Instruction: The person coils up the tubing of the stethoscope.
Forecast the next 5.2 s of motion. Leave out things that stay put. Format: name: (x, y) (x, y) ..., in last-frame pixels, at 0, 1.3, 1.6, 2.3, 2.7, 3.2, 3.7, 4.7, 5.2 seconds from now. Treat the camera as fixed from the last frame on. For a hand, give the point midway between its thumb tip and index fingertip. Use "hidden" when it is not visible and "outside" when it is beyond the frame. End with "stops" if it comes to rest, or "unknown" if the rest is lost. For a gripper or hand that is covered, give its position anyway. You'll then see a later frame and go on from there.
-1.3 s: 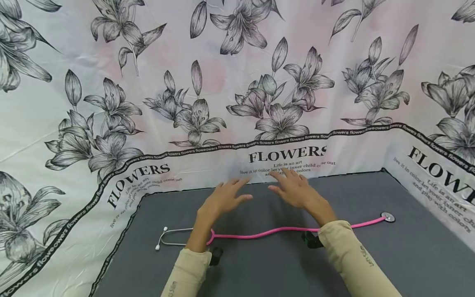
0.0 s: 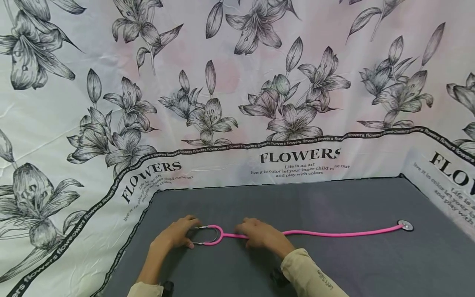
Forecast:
pink stethoscope: (286, 233) (286, 134) (295, 143) (287, 145) (285, 155) (281, 166) (276, 169) (277, 171) (283, 171)
left hand: (202, 236) (252, 147) (260, 150) (252, 160) (251, 162) (268, 166) (278, 169) stops
right hand: (245, 240) (298, 135) (309, 143) (310, 153) (307, 159) (286, 169) (279, 171) (276, 169) (287, 161)

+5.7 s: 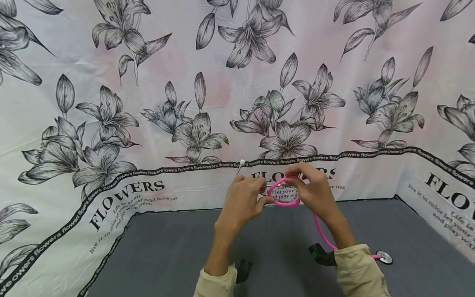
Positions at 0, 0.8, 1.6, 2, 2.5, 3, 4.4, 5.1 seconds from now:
pink stethoscope: (285, 200) (290, 202) (283, 190) (278, 185) (271, 181) (268, 183) (280, 188) (281, 186)
left hand: (272, 196) (275, 194) (271, 186) (268, 180) (264, 178) (261, 177) (276, 186) (282, 189)
right hand: (289, 179) (289, 182) (277, 189) (272, 194) (268, 201) (272, 209) (286, 180) (288, 179)

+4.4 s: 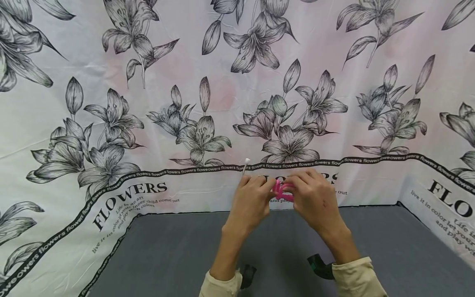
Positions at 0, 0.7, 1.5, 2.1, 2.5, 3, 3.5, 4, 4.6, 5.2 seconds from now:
pink stethoscope: (282, 191) (283, 189) (281, 193) (283, 193) (282, 193) (284, 199) (281, 193) (277, 188) (269, 182) (262, 180)
left hand: (279, 189) (285, 192) (281, 188) (282, 196) (280, 195) (283, 195) (277, 182) (271, 177) (263, 174) (255, 171)
right hand: (289, 183) (290, 182) (290, 183) (290, 186) (290, 184) (296, 183) (284, 188) (275, 193) (269, 196) (264, 209)

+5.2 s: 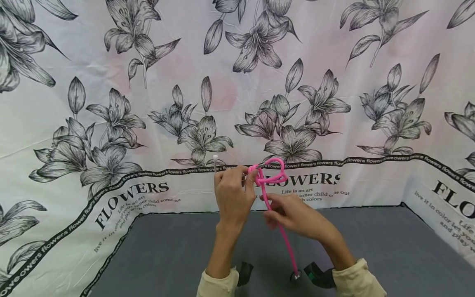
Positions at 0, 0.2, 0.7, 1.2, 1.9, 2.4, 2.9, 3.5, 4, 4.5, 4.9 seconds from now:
pink stethoscope: (263, 180) (262, 180) (267, 181) (282, 191) (283, 192) (285, 198) (286, 194) (278, 182) (272, 178) (268, 178) (271, 181)
left hand: (257, 171) (257, 172) (266, 178) (280, 185) (281, 197) (285, 200) (283, 192) (272, 178) (267, 175) (265, 177) (270, 180)
right hand: (266, 210) (270, 214) (276, 196) (290, 186) (291, 187) (298, 187) (296, 187) (285, 197) (279, 198) (275, 214) (287, 204)

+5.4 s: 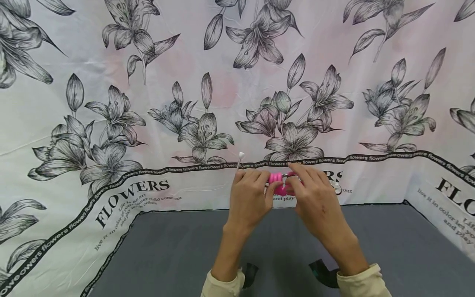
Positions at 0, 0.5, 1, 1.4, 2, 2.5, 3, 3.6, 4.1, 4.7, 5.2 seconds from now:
pink stethoscope: (278, 181) (286, 187) (287, 192) (288, 195) (284, 188) (277, 177) (270, 171) (270, 172) (279, 174) (285, 178) (283, 176)
left hand: (278, 182) (285, 188) (287, 197) (288, 199) (281, 193) (273, 180) (267, 175) (270, 176) (281, 179) stops
right hand: (294, 185) (299, 180) (300, 181) (306, 180) (302, 185) (289, 190) (285, 188) (287, 186) (308, 166) (300, 173) (299, 170)

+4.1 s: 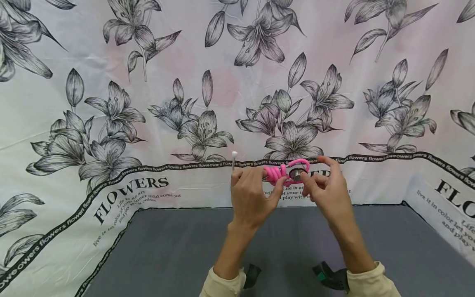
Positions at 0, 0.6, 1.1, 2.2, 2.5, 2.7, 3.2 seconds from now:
pink stethoscope: (279, 173) (284, 177) (283, 175) (283, 175) (281, 176) (279, 175) (273, 231)
left hand: (281, 178) (284, 182) (283, 179) (283, 181) (280, 180) (277, 180) (268, 225)
right hand: (308, 165) (300, 172) (298, 169) (301, 168) (300, 171) (301, 172) (321, 166)

